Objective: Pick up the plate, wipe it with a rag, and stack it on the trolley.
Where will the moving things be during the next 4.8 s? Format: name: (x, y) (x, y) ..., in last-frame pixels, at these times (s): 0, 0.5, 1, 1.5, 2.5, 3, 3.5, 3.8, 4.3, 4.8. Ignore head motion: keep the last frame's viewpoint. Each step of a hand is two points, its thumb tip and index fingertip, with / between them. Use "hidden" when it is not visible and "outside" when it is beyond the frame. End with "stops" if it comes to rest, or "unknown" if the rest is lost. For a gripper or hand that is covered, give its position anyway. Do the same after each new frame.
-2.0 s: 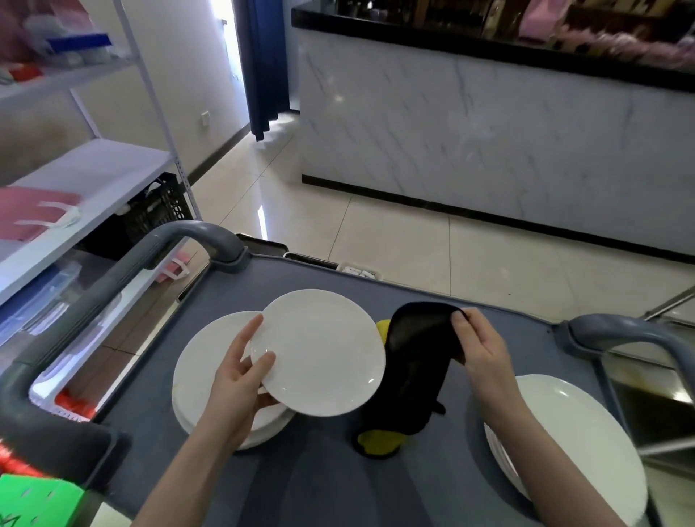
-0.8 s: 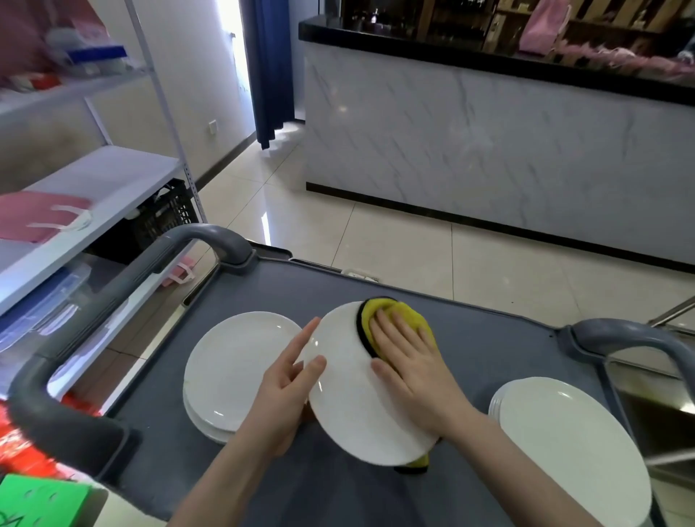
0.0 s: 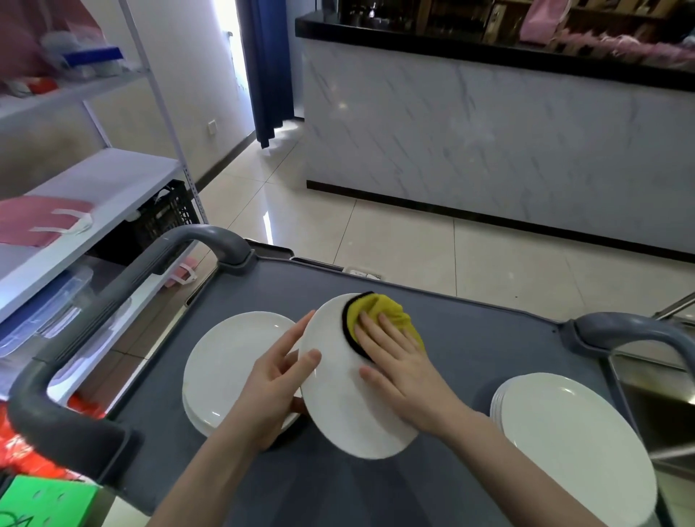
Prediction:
round white plate: (359, 376) (339, 377) (367, 384) (348, 371) (355, 365) (356, 373) (353, 390) (357, 386) (377, 367) (375, 371)
yellow and black rag: (382, 326) (364, 360) (381, 339) (390, 354) (412, 355) (425, 375) (424, 385) (424, 385) (435, 384) (433, 388)
left hand: (324, 351)/(317, 314) (299, 352)/(294, 311) (325, 354)/(319, 313) (308, 353)/(303, 310) (310, 370)/(304, 320) (308, 365)/(312, 327) (319, 368)/(356, 341) (340, 361)/(372, 340) (328, 347)/(338, 343) (356, 345)/(361, 343)
right hand: (362, 364)/(356, 322) (355, 465)/(335, 416) (333, 383)/(324, 334) (388, 428)/(373, 384) (411, 365)/(401, 355) (413, 355)/(414, 342) (413, 369)/(406, 352) (415, 363)/(406, 352) (438, 359)/(430, 347) (434, 360)/(419, 344)

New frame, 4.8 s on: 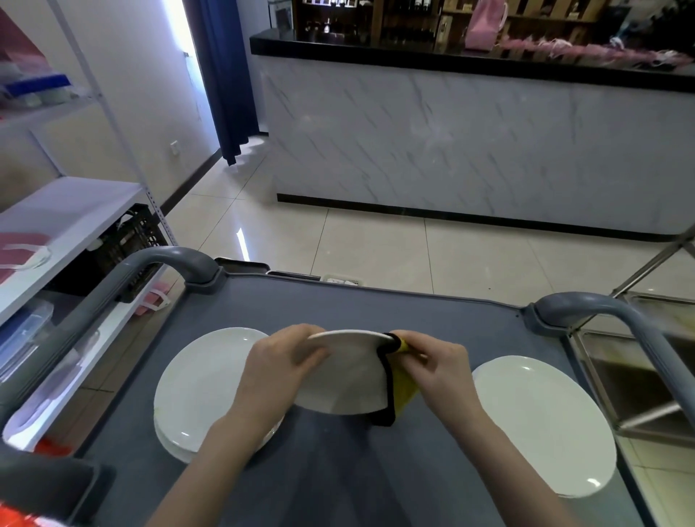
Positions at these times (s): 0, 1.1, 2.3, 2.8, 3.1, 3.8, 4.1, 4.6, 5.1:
yellow and black rag: (400, 380) (387, 391) (386, 389) (397, 386) (393, 387) (401, 389) (401, 390) (403, 391) (406, 384)
left hand: (323, 349)/(327, 346) (355, 345)/(352, 349) (346, 345)/(344, 349) (316, 343)/(320, 345) (334, 348)/(335, 344) (326, 355)/(330, 350) (315, 348)/(322, 349) (308, 358)/(313, 360) (314, 348)/(316, 348)
right hand: (399, 354)/(382, 340) (381, 359)/(364, 348) (380, 360)/(363, 346) (396, 358)/(380, 343) (394, 363)/(378, 346) (406, 368)/(386, 351) (400, 366)/(385, 352) (408, 366)/(391, 352) (412, 360)/(395, 343)

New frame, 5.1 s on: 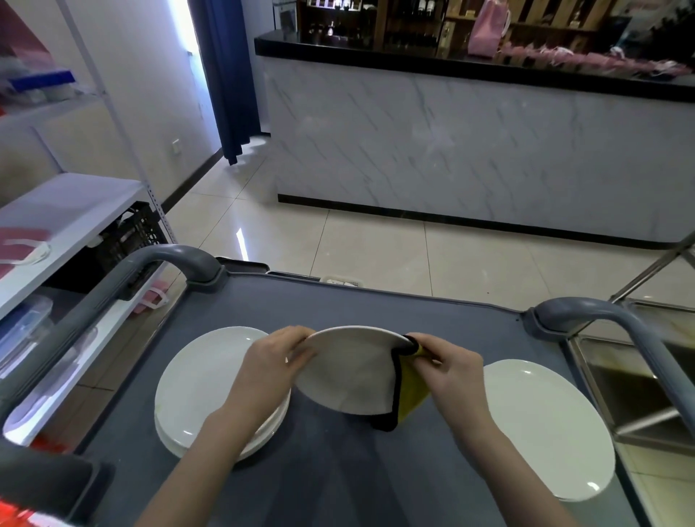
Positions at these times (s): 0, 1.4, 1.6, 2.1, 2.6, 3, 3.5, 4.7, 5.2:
round white plate: (352, 369) (356, 384) (353, 387) (356, 383) (356, 378) (353, 382) (341, 384) (298, 373) (303, 378)
yellow and black rag: (408, 385) (411, 392) (392, 388) (407, 395) (413, 391) (393, 389) (374, 363) (363, 360) (362, 357)
left hand: (317, 348)/(320, 347) (314, 360)/(321, 358) (346, 361)/(351, 360) (329, 353)/(333, 353) (318, 357)/(322, 356) (364, 347)/(363, 347) (305, 343)/(316, 362) (262, 385)/(252, 333) (272, 389)/(253, 325)
right hand: (415, 361)/(398, 344) (415, 371)/(397, 354) (389, 369)/(372, 353) (411, 371)/(394, 354) (416, 369)/(400, 350) (384, 359)/(373, 345) (395, 386)/(375, 361) (328, 366)/(314, 332) (319, 356)/(311, 320)

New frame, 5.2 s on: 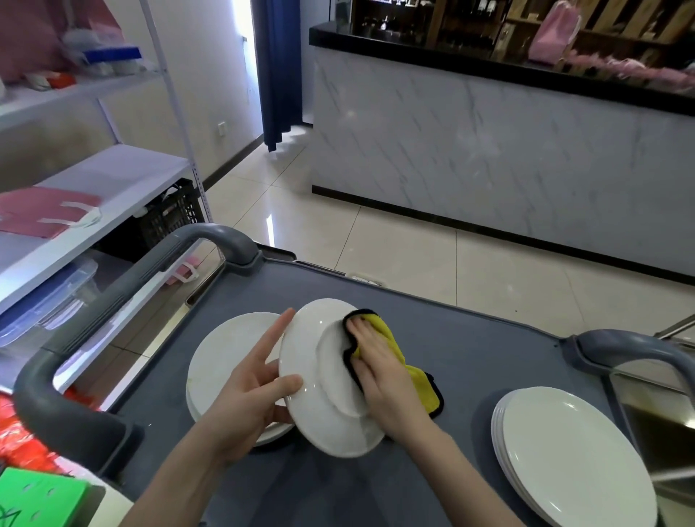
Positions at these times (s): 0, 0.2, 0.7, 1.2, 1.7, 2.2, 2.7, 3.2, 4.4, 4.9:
round white plate: (339, 377) (340, 384) (333, 379) (314, 375) (324, 369) (296, 342) (305, 345) (302, 326) (493, 384) (572, 454)
yellow and black rag: (400, 364) (389, 351) (390, 368) (365, 371) (403, 382) (371, 382) (387, 395) (377, 401) stops
left hand: (307, 383)/(295, 316) (305, 391)/(305, 321) (294, 390)/(291, 328) (281, 384)/(274, 324) (289, 381)/(277, 318) (270, 348)/(249, 310) (261, 343)/(249, 310) (264, 317)/(261, 309) (416, 375)/(433, 326) (495, 425)/(513, 391)
right hand: (354, 356)/(349, 319) (360, 349)/(352, 312) (364, 342)/(354, 308) (331, 429)/(304, 391) (368, 361)/(361, 329) (321, 418)/(305, 373) (362, 386)/(374, 343) (364, 350)/(356, 333) (563, 405)/(573, 369) (653, 488)/(649, 448)

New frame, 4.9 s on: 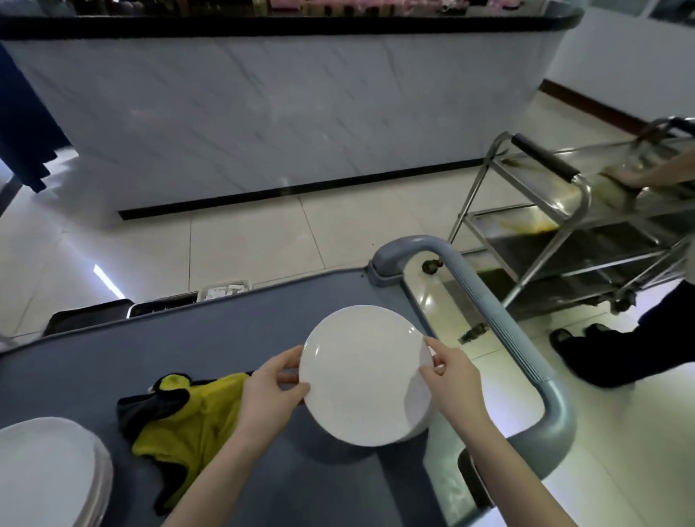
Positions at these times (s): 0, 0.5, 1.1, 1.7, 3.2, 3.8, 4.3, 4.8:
round white plate: (367, 375) (380, 378) stops
yellow and black rag: (188, 427) (188, 427) (188, 427) (188, 427) (188, 427) (188, 427) (200, 437) (128, 419)
round white plate: (22, 491) (22, 491) (22, 491) (22, 491) (101, 448) (112, 431) (89, 445) (117, 420)
left hand: (302, 391)/(306, 350) (318, 389)/(328, 358) (321, 384)/(326, 358) (58, 475)/(63, 448) outside (27, 495)/outside outside outside
right hand: (427, 363)/(419, 332) (439, 365)/(429, 342) (432, 363)/(437, 332) (182, 416)/(167, 401) (133, 424)/(122, 390) (167, 391)/(161, 365) (194, 407)/(192, 400) (113, 400)/(116, 399)

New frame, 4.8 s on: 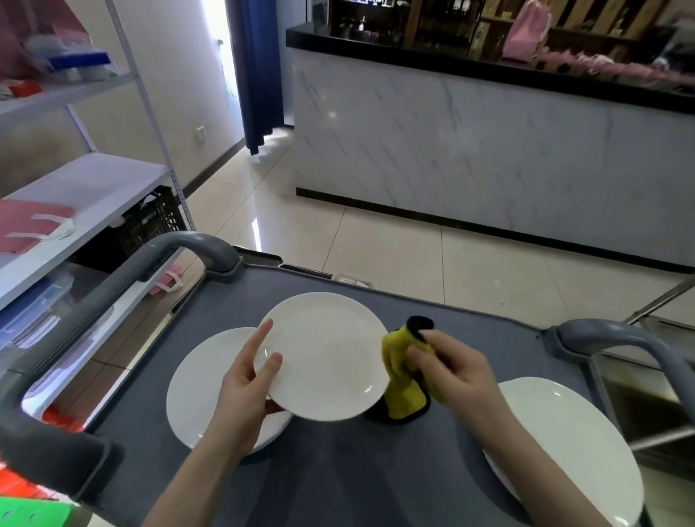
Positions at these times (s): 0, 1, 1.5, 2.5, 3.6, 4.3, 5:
yellow and black rag: (407, 369) (367, 385) (360, 368) (364, 411) (368, 381) (375, 400) (377, 415)
round white plate: (323, 356) (340, 372) (341, 377) (335, 390) (343, 392) (334, 391) (331, 390)
left hand: (277, 352)/(270, 321) (288, 358)/(281, 318) (295, 356)/(276, 308) (291, 360)/(274, 318) (296, 360)/(302, 330) (286, 363)/(291, 326) (281, 366)/(287, 333)
right hand: (409, 350)/(401, 349) (345, 437)/(329, 395) (309, 421)/(295, 375) (346, 462)/(332, 414) (327, 395)/(318, 346) (366, 412)/(360, 366) (366, 458)/(349, 420)

